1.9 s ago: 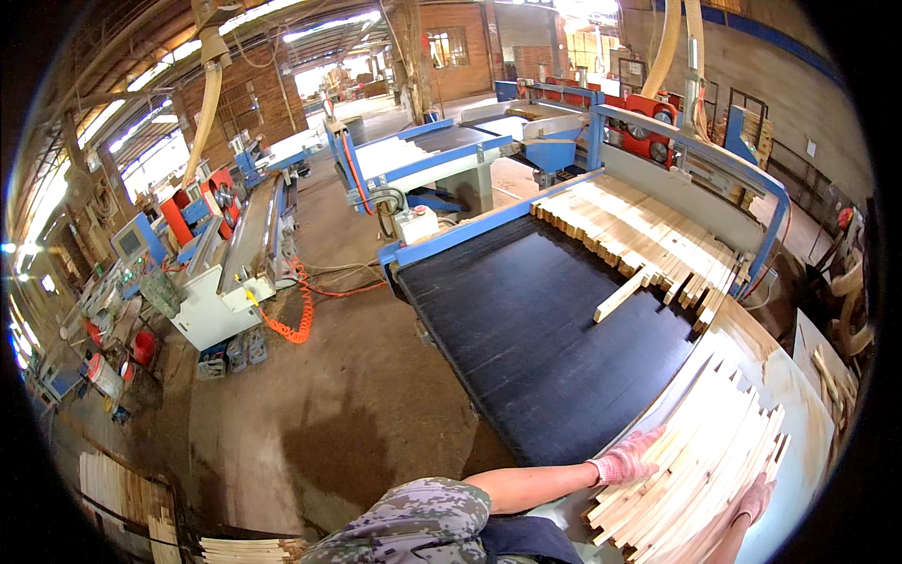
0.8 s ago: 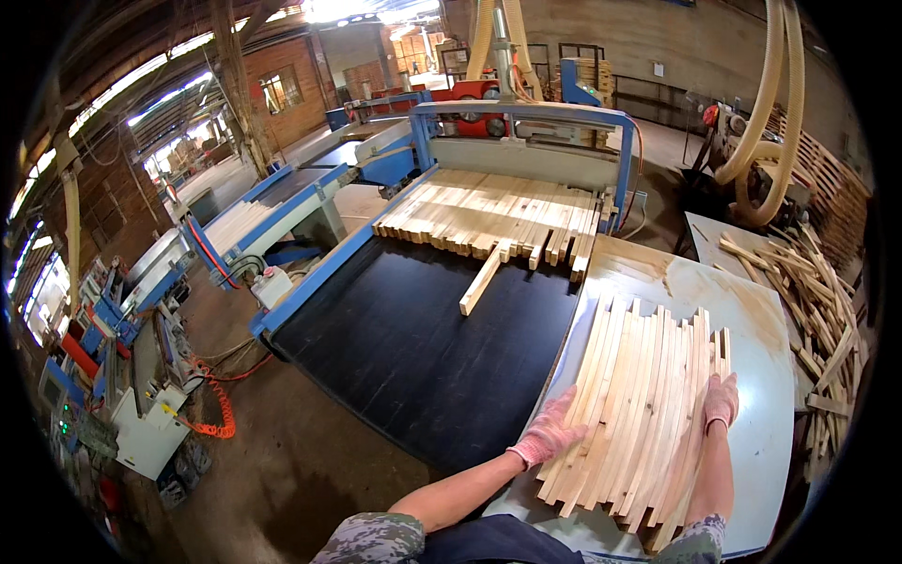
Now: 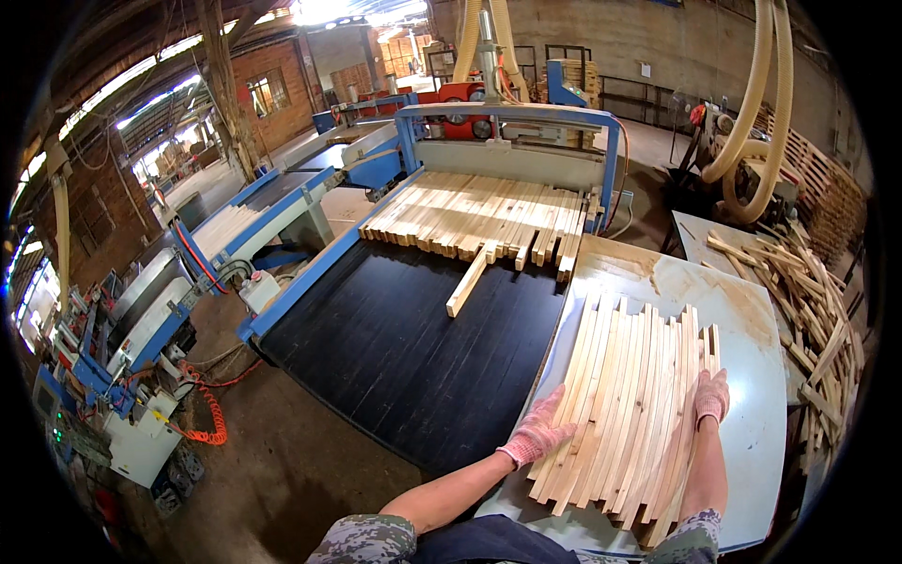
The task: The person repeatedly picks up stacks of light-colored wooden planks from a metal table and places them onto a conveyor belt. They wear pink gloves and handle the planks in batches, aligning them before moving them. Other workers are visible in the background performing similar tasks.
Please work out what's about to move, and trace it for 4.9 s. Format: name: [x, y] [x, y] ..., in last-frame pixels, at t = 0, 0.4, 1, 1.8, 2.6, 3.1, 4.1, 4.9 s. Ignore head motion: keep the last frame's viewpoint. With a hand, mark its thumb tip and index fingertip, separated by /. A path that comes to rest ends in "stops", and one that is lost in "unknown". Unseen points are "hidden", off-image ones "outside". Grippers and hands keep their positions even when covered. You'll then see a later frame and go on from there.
first batch of light wooden planks: [630, 409] [631, 410] [630, 406] [630, 402] [632, 403] [630, 405] [626, 393] [624, 389]
left hand: [575, 426]/[559, 385] [575, 426]/[559, 385] [580, 424]/[566, 383] [580, 423]/[566, 382] [582, 423]/[568, 382] [580, 424]/[565, 383] [588, 420]/[577, 378] [585, 419]/[573, 376]
right hand: [708, 372]/[727, 372] [708, 372]/[727, 370] [710, 369]/[729, 366] [710, 367]/[728, 365] [714, 367]/[732, 365] [710, 368]/[728, 365] [717, 362]/[717, 361] [695, 351]/[698, 353]

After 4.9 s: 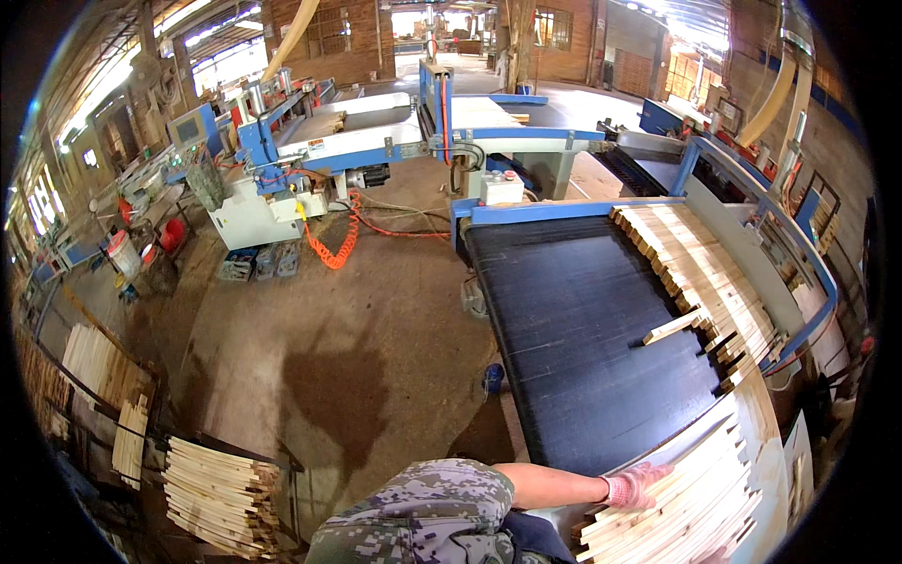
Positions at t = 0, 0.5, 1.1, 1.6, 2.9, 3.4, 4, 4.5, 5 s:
first batch of light wooden planks: [676, 508] [676, 511] [665, 528] [666, 524] [666, 516] [658, 517] [600, 344] [582, 282] [599, 288]
left hand: [647, 505]/[671, 466] [648, 507]/[670, 468] [641, 505]/[660, 466] [635, 503]/[659, 462] [643, 507]/[665, 468] [644, 493]/[655, 450] [567, 301]/[571, 274] [541, 244]/[540, 233] [590, 258]/[591, 249]
right hand: [728, 528]/[724, 533] [725, 538]/[720, 543] [720, 553]/outside [719, 552]/outside outside [693, 562]/[680, 563] [637, 390]/[640, 396] [579, 307]/[600, 312] [514, 395]/[526, 386]

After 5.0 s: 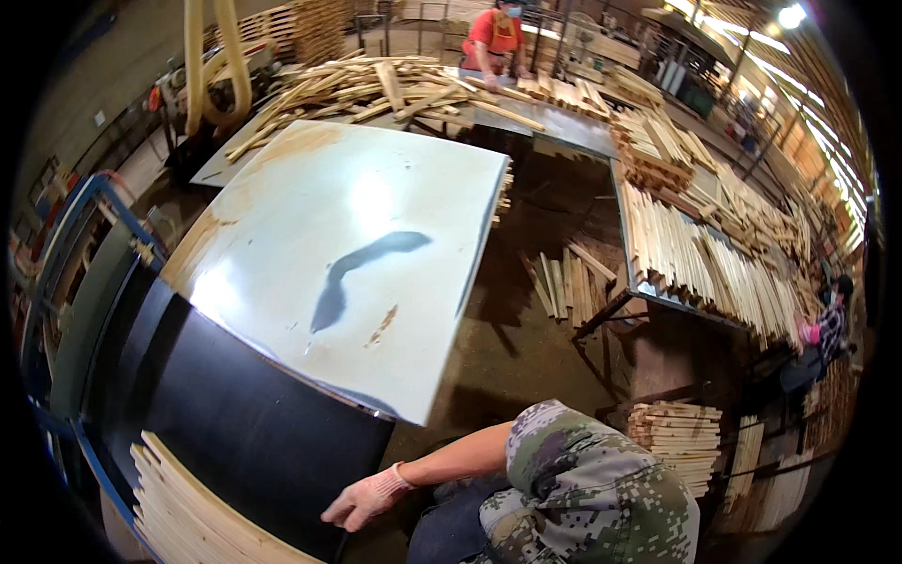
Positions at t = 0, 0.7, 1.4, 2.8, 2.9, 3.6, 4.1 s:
second batch of light wooden planks: [672, 250] [672, 250] [672, 250] [672, 250] [672, 250] [661, 236] [652, 237]
left hand: [185, 546]/[178, 546] [485, 393]/[479, 390] [467, 394]/[454, 402] [603, 246]/[588, 253] [609, 242]/[591, 250] [607, 228]/[605, 238] [619, 235]/[611, 242]
right hand: [359, 528]/[339, 524] [576, 407]/[579, 412] [583, 418]/[580, 428] [695, 312]/[705, 320] [695, 313]/[705, 322] [687, 283]/[694, 283] [674, 282]/[671, 285]

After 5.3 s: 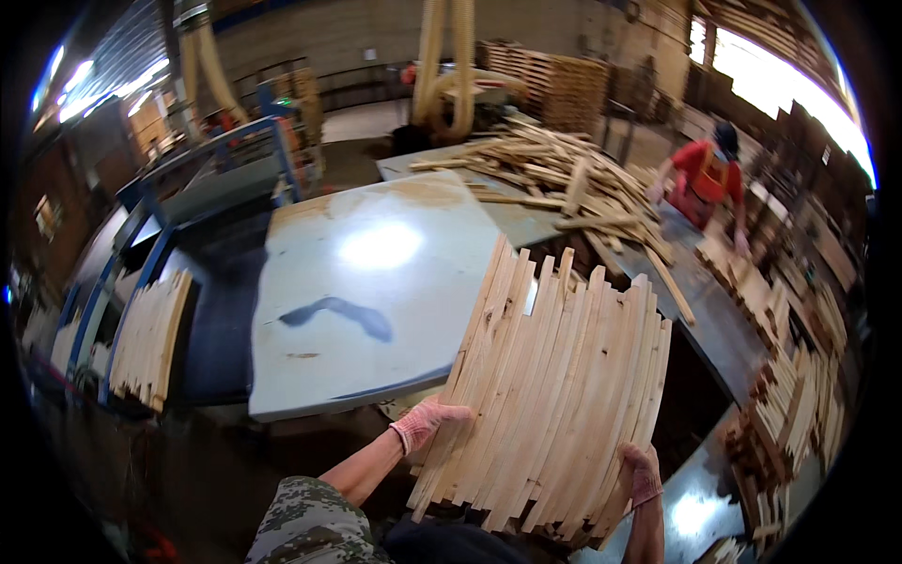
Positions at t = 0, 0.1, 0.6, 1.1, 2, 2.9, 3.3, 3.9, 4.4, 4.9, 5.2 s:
first batch of light wooden planks: [148, 338] [148, 338] [148, 338] [148, 338] [148, 338] [148, 338] [148, 338] [149, 339] [187, 247] stops
second batch of light wooden planks: [547, 395] [492, 379] [367, 360] [305, 327] [234, 335] [252, 330] [256, 338] [260, 331] [245, 230] stops
narrow bundle of a few wooden planks: hidden hidden hidden hidden hidden [259, 308] [281, 309] [272, 295] [266, 298] [270, 306] [280, 304]
left hand: [471, 413]/[472, 401] [412, 396]/[418, 390] [291, 364]/[293, 374] [245, 324]/[224, 330] [185, 329]/[168, 325] [188, 333]/[177, 323] [190, 338]/[179, 325] [121, 359]/[105, 356] [95, 360]/[81, 350] [92, 357]/[97, 354] [154, 420]/[165, 426]
right hand: [630, 450]/[625, 435] [592, 421]/[589, 404] [440, 357]/[445, 346] [348, 314]/[352, 309] [247, 322]/[273, 311] [248, 302]/[273, 280] [275, 301]/[296, 288] [244, 314]/[257, 303] [259, 319]/[271, 294] [270, 327]/[282, 292] [275, 326]/[291, 296]

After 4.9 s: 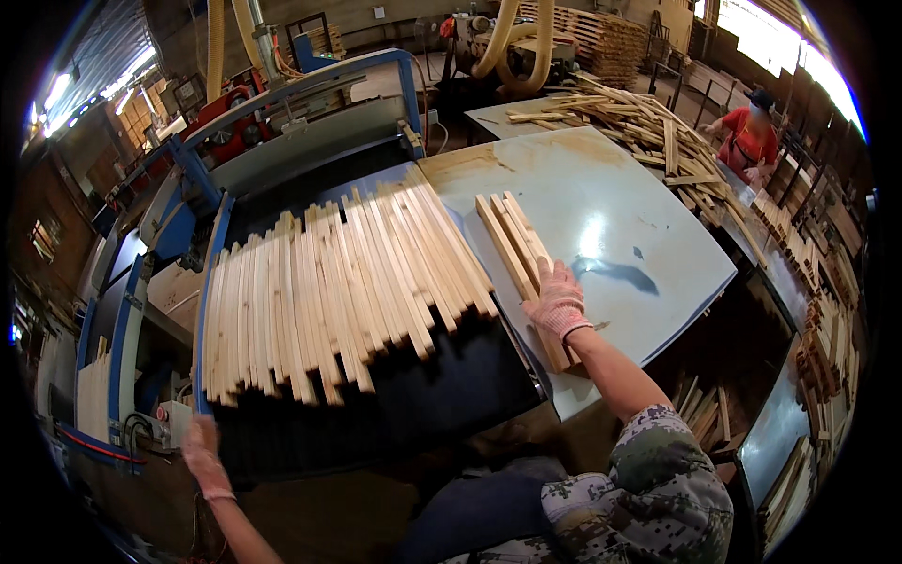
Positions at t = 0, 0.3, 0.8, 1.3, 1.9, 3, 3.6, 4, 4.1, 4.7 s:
left hand: [195, 428]/[199, 417] [374, 489]/[387, 486] [426, 517]/[427, 523] [446, 486]/[441, 494] [512, 448]/[503, 453] [665, 354]/[654, 359] [677, 345]/[670, 350] [696, 316]/[692, 319] [711, 303]/[707, 310] [757, 280]/[750, 286]
right hand: [533, 303]/[548, 259] [535, 301]/[549, 262] [538, 288]/[548, 247] [512, 467]/[491, 446] [632, 493]/[629, 501] [712, 434]/[707, 437] [742, 392]/[737, 401] [753, 379]/[746, 386] [756, 370]/[749, 378] [773, 296]/[769, 303]

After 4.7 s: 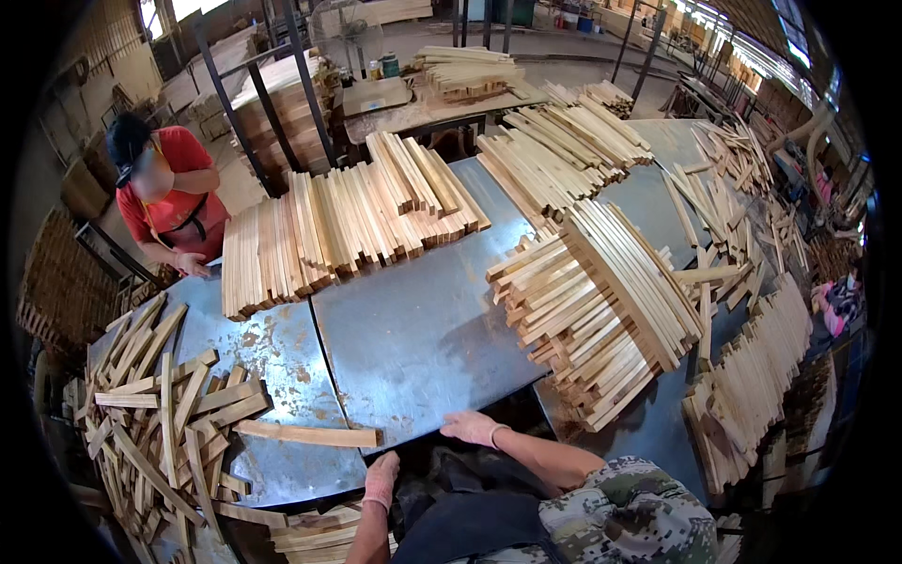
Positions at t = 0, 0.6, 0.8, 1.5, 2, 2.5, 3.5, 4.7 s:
small bunch of light wooden planks: [411, 172] [411, 172] [411, 172] [397, 178] [394, 245] [414, 250] [595, 306] [572, 298]
left hand: [395, 455]/[397, 455] [384, 329]/[382, 334] [392, 275]/[379, 278] [398, 215]/[375, 214] [371, 293]/[367, 301] [407, 306]/[397, 301] [592, 350]/[577, 377] [415, 383]/[417, 390]
right hand: [441, 433]/[444, 419] [436, 220]/[449, 209] [442, 207]/[453, 198] [419, 202]/[424, 208] [403, 270]/[422, 276] [431, 281]/[443, 293] [622, 325]/[628, 335] [464, 362]/[467, 349]

